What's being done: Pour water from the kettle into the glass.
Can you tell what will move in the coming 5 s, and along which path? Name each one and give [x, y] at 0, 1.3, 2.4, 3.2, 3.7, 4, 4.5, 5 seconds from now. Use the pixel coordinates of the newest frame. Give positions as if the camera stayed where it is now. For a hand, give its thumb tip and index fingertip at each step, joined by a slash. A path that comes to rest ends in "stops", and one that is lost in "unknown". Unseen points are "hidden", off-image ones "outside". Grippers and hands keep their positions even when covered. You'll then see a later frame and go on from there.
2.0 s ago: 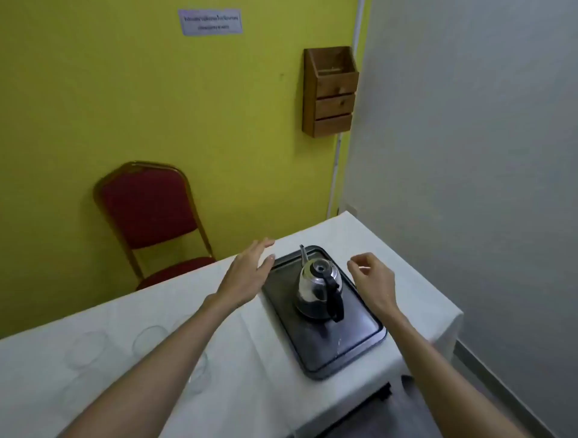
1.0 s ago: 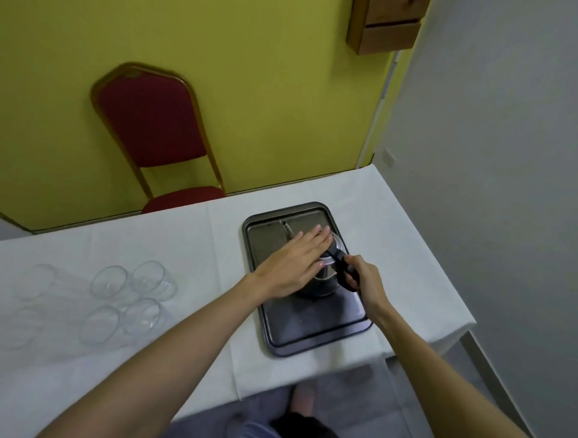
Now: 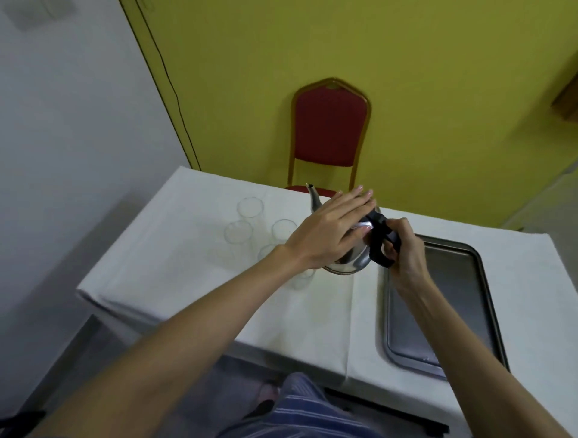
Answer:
steel kettle with black handle: [349, 243] [302, 236] [301, 230] [302, 229] [302, 228] [302, 229] [301, 230] [295, 232]
left hand: [365, 225]/[369, 197] [290, 209]/[289, 184] [284, 204]/[281, 181] [284, 203]/[281, 179] [284, 202]/[280, 179] [283, 203]/[280, 180] [285, 202]/[282, 178] [297, 199]/[296, 176]
right hand: [385, 221]/[388, 236] [304, 194]/[312, 213] [294, 185]/[306, 206] [294, 182]/[308, 204] [292, 181]/[308, 206] [292, 182]/[308, 207] [293, 182]/[307, 208] [314, 190]/[319, 209]

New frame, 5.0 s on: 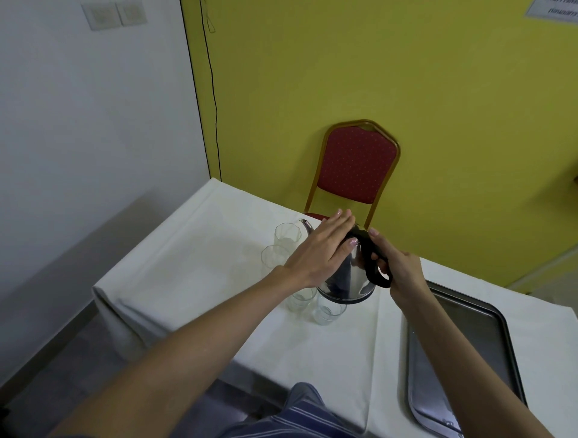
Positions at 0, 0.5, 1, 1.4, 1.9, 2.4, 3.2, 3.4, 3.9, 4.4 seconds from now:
steel kettle with black handle: [347, 270] [350, 281] [352, 286] [353, 283] [354, 281] stops
left hand: [353, 238]/[351, 214] [347, 250]/[341, 223] [331, 259]/[321, 232] [329, 258]/[316, 232] [329, 256]/[315, 230] [327, 255]/[313, 229] stops
right hand: [369, 231]/[372, 251] [359, 236]/[365, 263] [339, 237]/[355, 264] [335, 234]/[351, 260] [333, 231]/[348, 256] [331, 230]/[346, 253] stops

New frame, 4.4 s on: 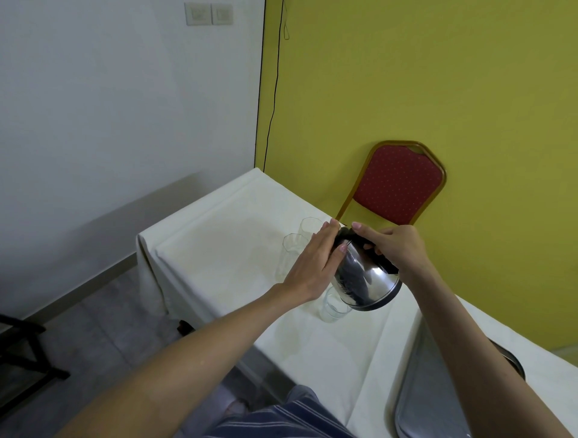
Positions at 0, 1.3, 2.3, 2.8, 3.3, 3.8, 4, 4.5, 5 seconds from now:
steel kettle with black handle: [364, 275] [398, 299] [397, 300] [396, 300] [397, 306] [402, 313] [409, 323] [416, 321] [419, 322]
left hand: [344, 242]/[336, 220] [400, 269]/[397, 241] [385, 273]/[379, 248] [385, 272]/[378, 248] [394, 276]/[389, 251] [405, 284]/[404, 258] [403, 293]/[398, 266] [402, 297]/[395, 268] [404, 301]/[396, 271]
right hand: [350, 221]/[363, 247] [415, 255]/[419, 280] [394, 251]/[403, 283] [393, 251]/[401, 282] [406, 261]/[408, 290] [419, 273]/[418, 303] [417, 274]/[420, 305] [412, 273]/[419, 305] [412, 277]/[421, 308]

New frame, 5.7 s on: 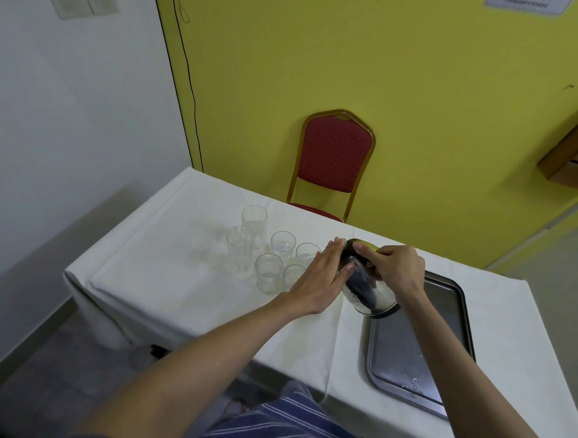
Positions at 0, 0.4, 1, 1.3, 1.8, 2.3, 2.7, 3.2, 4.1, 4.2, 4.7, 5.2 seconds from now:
steel kettle with black handle: [368, 282] [363, 293] [344, 286] [338, 280] [336, 272] [332, 270] [333, 272] [341, 282] [367, 291] [367, 289] stops
left hand: [351, 263]/[341, 238] [372, 267]/[365, 243] [334, 261]/[320, 233] [315, 262]/[300, 237] [313, 262]/[295, 238] [308, 261]/[291, 239] [309, 261]/[293, 240] [327, 259]/[317, 233] [343, 281]/[329, 251] [342, 279]/[327, 250] stops
right hand: [356, 238]/[368, 266] [382, 258]/[386, 284] [341, 239]/[350, 263] [314, 232]/[334, 259] [306, 232]/[329, 253] [301, 232]/[325, 253] [303, 233]/[327, 254] [335, 236]/[347, 262] [343, 247]/[364, 272] [340, 245]/[362, 269] [335, 240]/[362, 260] [337, 239]/[364, 259]

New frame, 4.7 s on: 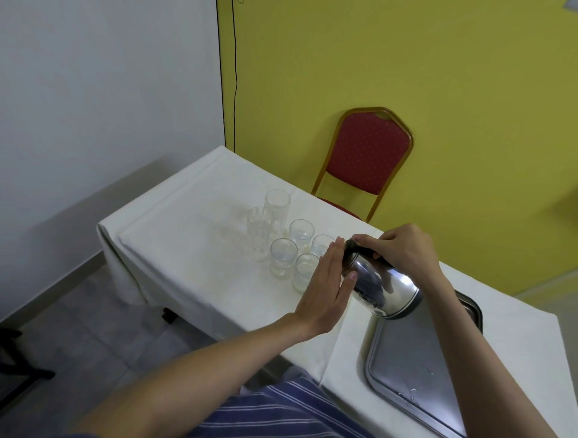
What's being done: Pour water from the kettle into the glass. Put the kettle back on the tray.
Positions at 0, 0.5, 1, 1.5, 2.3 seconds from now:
steel kettle with black handle: [380, 282] [382, 284] [383, 285] [385, 303] [448, 315]
left hand: [354, 270]/[341, 239] [358, 270]/[345, 240] [356, 270]/[344, 241] [373, 283]/[369, 249] [473, 310]/[476, 284]
right hand: [354, 233]/[379, 259] [356, 232]/[381, 258] [357, 234]/[383, 259] [387, 257]/[394, 285] [470, 332]/[463, 339]

